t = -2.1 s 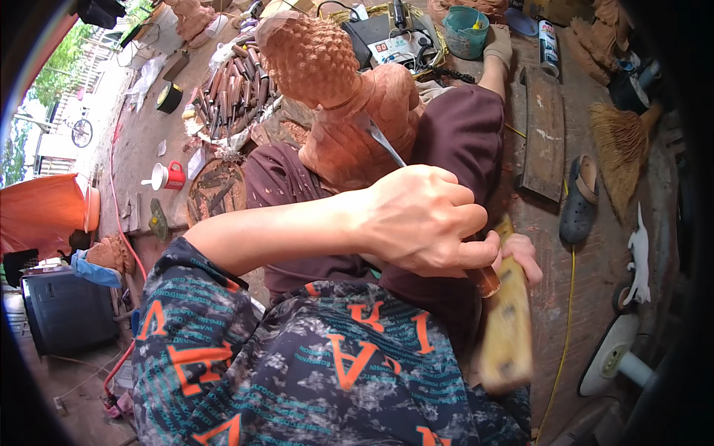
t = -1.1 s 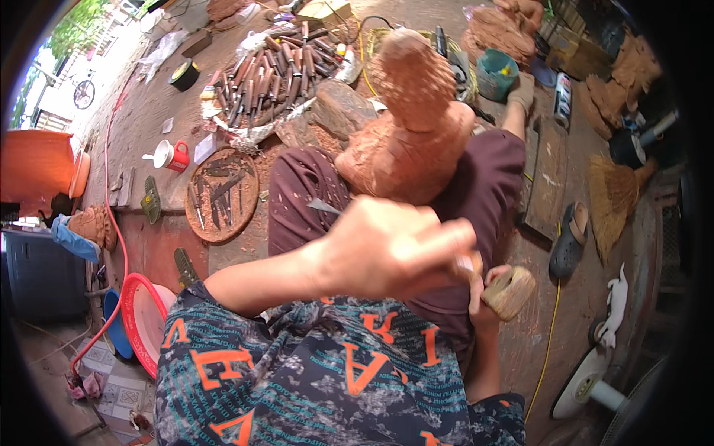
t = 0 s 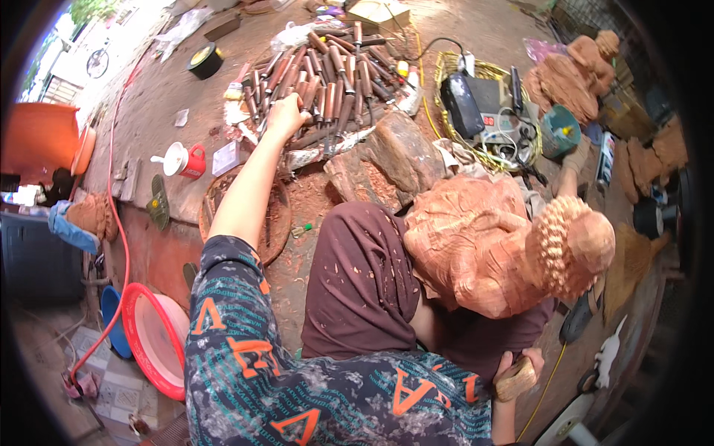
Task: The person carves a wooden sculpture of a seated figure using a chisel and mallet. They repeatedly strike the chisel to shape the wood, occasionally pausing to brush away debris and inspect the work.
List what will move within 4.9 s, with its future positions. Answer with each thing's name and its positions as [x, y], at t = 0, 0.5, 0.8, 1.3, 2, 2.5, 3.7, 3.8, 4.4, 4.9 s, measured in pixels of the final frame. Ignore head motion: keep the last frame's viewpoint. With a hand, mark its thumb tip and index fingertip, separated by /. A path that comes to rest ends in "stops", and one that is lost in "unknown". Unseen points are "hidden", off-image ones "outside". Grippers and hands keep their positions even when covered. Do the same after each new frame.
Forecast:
wooden mallet with holes: [515, 378] [507, 339] [537, 320] [612, 342] [612, 387] [579, 389] [628, 338] [632, 347] [647, 360] [615, 327]
wide chisel with dark brown handle: hidden [310, 126] [493, 308] [557, 283] [554, 294] hidden [490, 304] [489, 300] [532, 266] [517, 267]
left hand: [305, 115]/[296, 105] [300, 108]/[331, 93] [509, 316]/[536, 283] [551, 304]/[582, 272] [551, 309]/[573, 281] [534, 308]/[559, 289] [505, 307]/[532, 285] [507, 307]/[532, 285] [532, 292]/[553, 270] [530, 326]/[549, 286]
right hand: [507, 353]/[522, 351] [500, 342]/[517, 337] [506, 349]/[531, 331] [562, 371]/[604, 341] [577, 392]/[600, 380] [579, 383]/[611, 393] [589, 365]/[624, 345] [595, 370]/[633, 353] unknown

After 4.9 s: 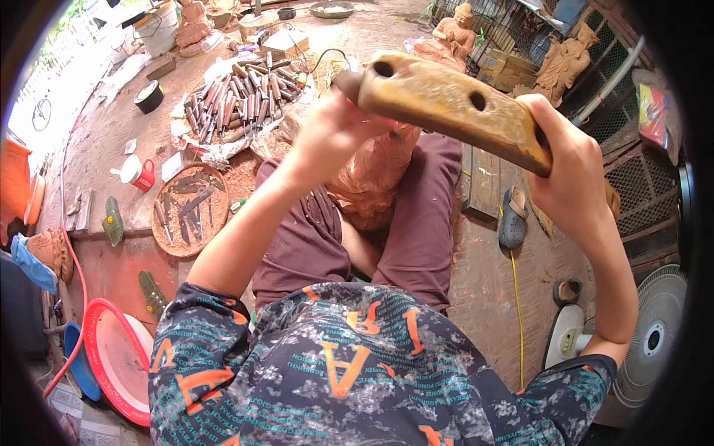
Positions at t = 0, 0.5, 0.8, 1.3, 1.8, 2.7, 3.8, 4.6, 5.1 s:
wooden mallet with holes: [469, 109] [505, 62] [488, 59] [516, 42] [469, 51] outside [476, 218] [454, 238] [473, 243]
flared chisel with reddish handle: hidden hidden hidden hidden hidden hidden hidden [247, 124] [418, 219]
wide chisel with dark brown handle: [350, 86] [335, 92] [340, 95] [366, 99] [389, 95] [339, 99] hidden hidden hidden
left hand: [391, 127]/[386, 99] [362, 112]/[346, 75] [364, 118]/[354, 82] [381, 123]/[376, 96] [393, 119]/[394, 93] [360, 110]/[344, 84] [254, 130]/[245, 116] [252, 123]/[254, 113] [438, 267]/[446, 257]
right hand: [543, 146]/[526, 103] [522, 136]/[520, 81] [510, 135]/[505, 72] [514, 119]/[512, 53] [549, 86]/[516, 31] [493, 64]/outside [455, 249]/[462, 221] [437, 254]/[438, 240] [448, 275]/[469, 250]

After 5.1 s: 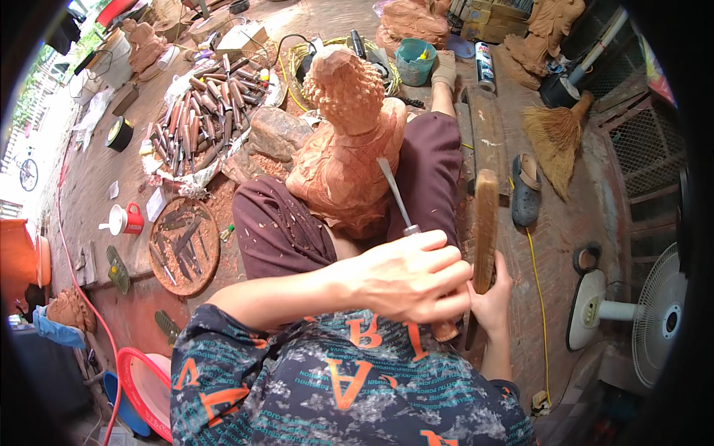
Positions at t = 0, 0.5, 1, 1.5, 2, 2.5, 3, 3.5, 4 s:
wooden mallet with holes: [484, 240] [489, 329] [481, 343] [491, 344] [504, 343] [506, 349] [505, 361] [499, 358] [492, 359]
flared chisel with reddish handle: [415, 245] [400, 242] [410, 239] [411, 238] [405, 236] [394, 238] [386, 236] [386, 233] [377, 233]
left hand: [442, 299]/[450, 291] [457, 280]/[448, 268] [460, 271]/[450, 263] [469, 277]/[453, 266] [464, 276]/[449, 264] [453, 283]/[437, 267] [443, 288]/[426, 269] [443, 288]/[426, 267] [426, 290]/[415, 267]
right hand: [459, 278]/[481, 248] [462, 290]/[497, 283] [477, 283]/[504, 292] [482, 284]/[512, 294] [503, 274]/[519, 287] [505, 283]/[519, 301] [513, 283]/[526, 301] [516, 284]/[519, 302] [505, 286]/[512, 305]

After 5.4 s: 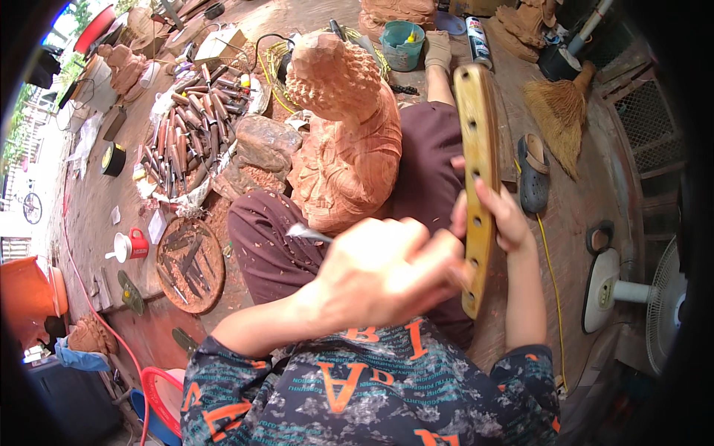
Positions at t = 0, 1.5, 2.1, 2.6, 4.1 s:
wooden mallet with holes: [480, 190] [538, 345] [540, 341] [520, 322] [561, 272]
flared chisel with reddish handle: [379, 254] [439, 220] [428, 219] [413, 236] [457, 191]
left hand: [441, 269]/[443, 249] [500, 270]/[499, 250] [489, 282]/[487, 250] [485, 306]/[478, 263] [509, 231]/[530, 205]
right hand: [470, 183]/[451, 168] [501, 294]/[523, 298] [497, 286]/[521, 285] [483, 270]/[506, 269] [492, 263]/[520, 244]

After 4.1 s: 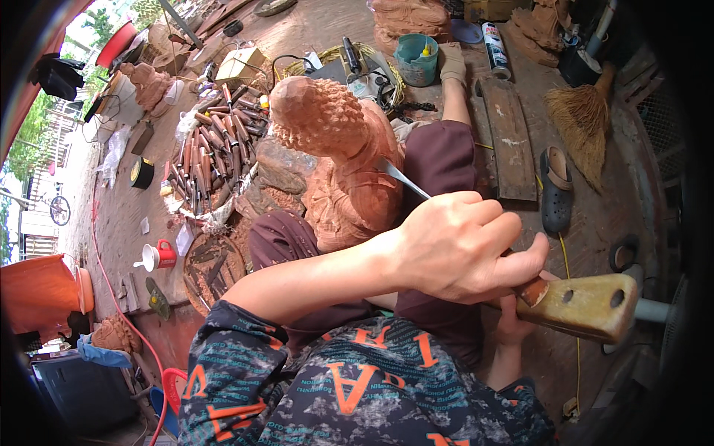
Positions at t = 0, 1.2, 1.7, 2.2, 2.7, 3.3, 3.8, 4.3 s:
wooden mallet with holes: [571, 306] [569, 328] [551, 347] [562, 360] [513, 385] [532, 383] [527, 392] [515, 383]
flared chisel with reddish handle: [460, 226] [454, 234] [433, 263] [434, 261] [441, 260] [442, 254] [429, 257] [416, 259]
left hand: [512, 269]/[534, 244] [510, 292]/[510, 264] [488, 288]/[507, 256] [474, 341]/[476, 329] [482, 323]/[470, 312] [481, 323]/[468, 312] [475, 330]/[460, 317] [475, 337]/[445, 317]
right hand: [500, 293]/[532, 274] [498, 310]/[524, 291] [491, 306]/[511, 302] [496, 315]/[524, 308] [494, 325]/[521, 328] [491, 329]/[522, 328] [520, 318]/[537, 331] [522, 315]/[536, 325]

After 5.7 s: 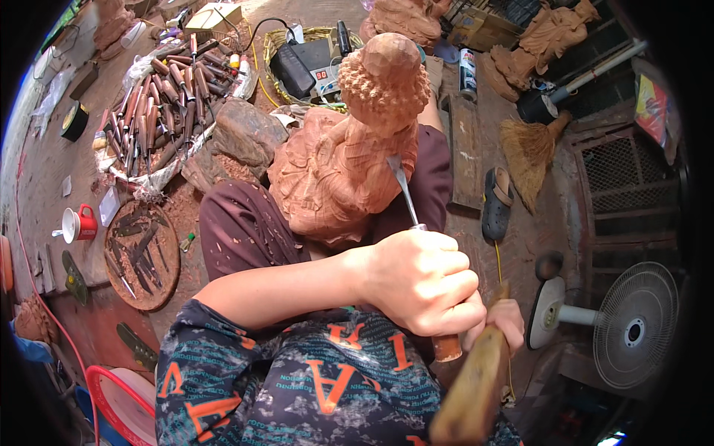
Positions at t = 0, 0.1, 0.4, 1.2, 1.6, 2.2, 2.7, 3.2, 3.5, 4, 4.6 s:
wooden mallet with holes: [476, 379] [471, 367] [500, 378] [505, 380] [466, 369] [458, 371] [462, 383] [486, 390] [494, 396] [475, 372] [483, 404]
flared chisel with reddish handle: [425, 252] [426, 253] [424, 251] [421, 248] [409, 255] [384, 268] [401, 269] [414, 255] [410, 255] [398, 253] [391, 252]
left hand: [476, 308]/[448, 298] [475, 308]/[446, 298] [472, 309]/[447, 296] [471, 305]/[452, 292] [460, 317]/[440, 294] [453, 306]/[427, 298] [453, 332]/[430, 318] [455, 318]/[443, 302] [471, 322]/[443, 298] [458, 318]/[432, 292] [445, 318]/[418, 293]
right hand: [476, 310]/[499, 320] [479, 308]/[501, 318] [499, 309]/[517, 325] [500, 307]/[521, 321] [500, 305]/[516, 318] [477, 304]/[491, 309] [462, 314]/[495, 317] [473, 320]/[500, 326] [483, 325]/[510, 339] [508, 312]/[520, 318] [512, 321]/[520, 342]

